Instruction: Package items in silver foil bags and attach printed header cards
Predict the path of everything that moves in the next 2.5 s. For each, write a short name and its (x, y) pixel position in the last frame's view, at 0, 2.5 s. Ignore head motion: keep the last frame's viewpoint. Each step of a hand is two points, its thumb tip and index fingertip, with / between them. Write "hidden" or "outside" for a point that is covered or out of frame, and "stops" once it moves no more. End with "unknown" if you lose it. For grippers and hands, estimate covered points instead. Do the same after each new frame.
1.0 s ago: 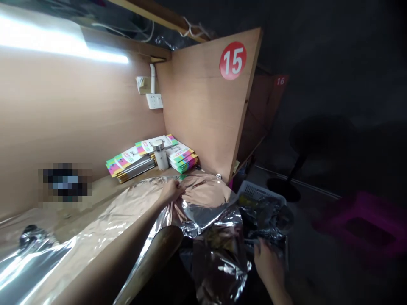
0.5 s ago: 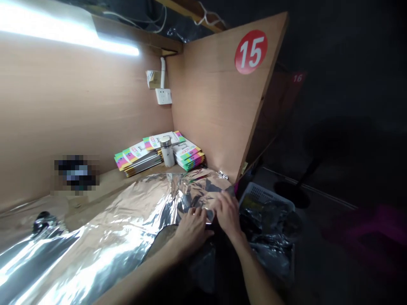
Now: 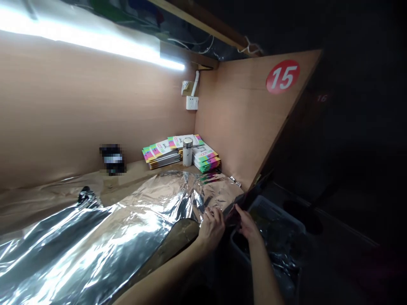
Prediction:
silver foil balloon: (219, 208) (176, 206)
left hand: (217, 219)/(219, 208) (174, 232)/(164, 211)
right hand: (235, 203)/(235, 210) (173, 186)/(174, 185)

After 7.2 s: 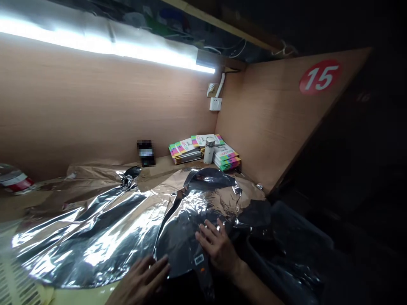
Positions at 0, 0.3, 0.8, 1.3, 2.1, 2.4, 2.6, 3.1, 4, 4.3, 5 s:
silver foil balloon: (194, 220) (196, 230) (212, 207) (211, 197) (186, 239) (181, 242) (184, 237) (180, 231) (180, 227) (182, 223) (187, 214)
left hand: (159, 284)/(175, 264) (184, 228)/(193, 227) (180, 214)/(190, 203) (194, 193)/(188, 195) (156, 254)/(176, 236) (156, 261)/(173, 240) (157, 262)/(173, 240) (157, 262)/(171, 243) (163, 254)/(171, 232) (165, 249)/(173, 246) (189, 214)/(192, 204)
right hand: (206, 250)/(196, 235) (216, 253)/(204, 245) (231, 207)/(226, 210) (232, 208)/(236, 219) (224, 273)/(208, 235) (177, 222)/(174, 202) (200, 204)/(200, 191) (200, 255)/(198, 254) (189, 249)/(177, 239) (205, 232)/(207, 238) (205, 204)/(204, 207)

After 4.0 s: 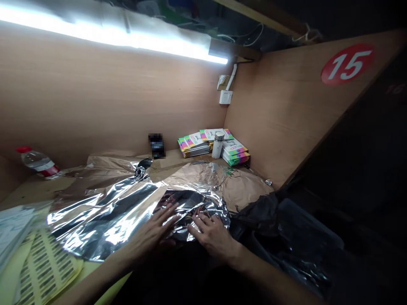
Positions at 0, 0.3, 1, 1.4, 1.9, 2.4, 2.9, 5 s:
silver foil balloon: (189, 215) (192, 211) (196, 205) (184, 215) (198, 222) (158, 234) (107, 251) (151, 247)
white printed envelope with rainbow stripe: hidden hidden hidden hidden outside outside outside (56, 267)
left hand: (174, 239)/(181, 220) (176, 234)/(184, 232) (197, 204)/(200, 195) (181, 201)/(186, 191) (199, 232)/(206, 225) (144, 240)/(154, 243) (112, 261)/(107, 247) (36, 289)/(95, 244)
right hand: (198, 236)/(187, 226) (213, 222)/(215, 227) (212, 196)/(211, 199) (197, 212)/(200, 195) (217, 220)/(212, 201) (163, 231)/(157, 228) (127, 219)/(122, 219) (146, 232)/(143, 237)

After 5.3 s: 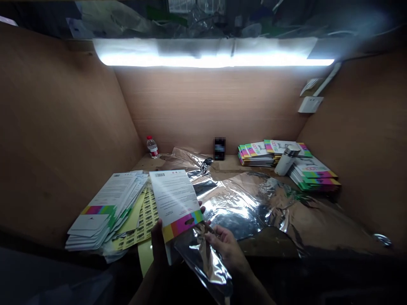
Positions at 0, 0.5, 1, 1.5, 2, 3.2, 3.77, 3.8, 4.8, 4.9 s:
silver foil balloon: (203, 258) (199, 235) (195, 233) hidden hidden hidden hidden hidden hidden hidden
white printed envelope with rainbow stripe: (177, 210) (177, 200) (189, 207) (217, 219) (216, 226) (217, 217) (214, 215) stops
left hand: (162, 219)/(193, 201) (166, 208)/(191, 192) (178, 210)/(202, 201) (216, 202)/(213, 189) (230, 219)/(230, 203) (212, 227)/(210, 231) (190, 211)/(196, 205) (184, 209)/(191, 204) (172, 215)/(178, 211) (172, 214)/(178, 211)
right hand: (207, 237)/(207, 239) (203, 219)/(205, 213) (178, 275)/(187, 228) (203, 258)/(206, 234) (231, 260)/(222, 243) (227, 224)/(232, 228) (198, 230)/(189, 228) (192, 234)/(182, 234) (176, 235)/(176, 237) (192, 222)/(194, 225)

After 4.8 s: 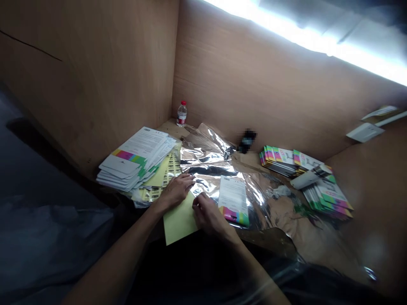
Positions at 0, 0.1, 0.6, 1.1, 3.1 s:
white printed envelope with rainbow stripe: (233, 202) (233, 202) (234, 197) (241, 201) (251, 202)
left hand: (192, 185)/(196, 184) (192, 184)/(196, 183) (193, 184)/(195, 182) (219, 196)/(220, 192) (254, 181)/(251, 176)
right hand: (198, 204)/(198, 206) (217, 199)/(216, 202) (237, 206)/(240, 210) (242, 207)/(255, 208) (239, 137)/(251, 136)

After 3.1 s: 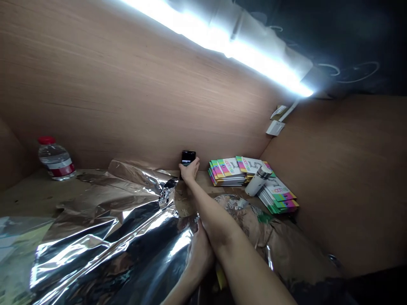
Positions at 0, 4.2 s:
white printed envelope with rainbow stripe: (221, 273) outside
stack of colorful finished packages: (226, 172) outside
left hand: (214, 229)/(209, 219) outside/(275, 243)
right hand: (181, 165)/(195, 158) (319, 299)/(300, 276)

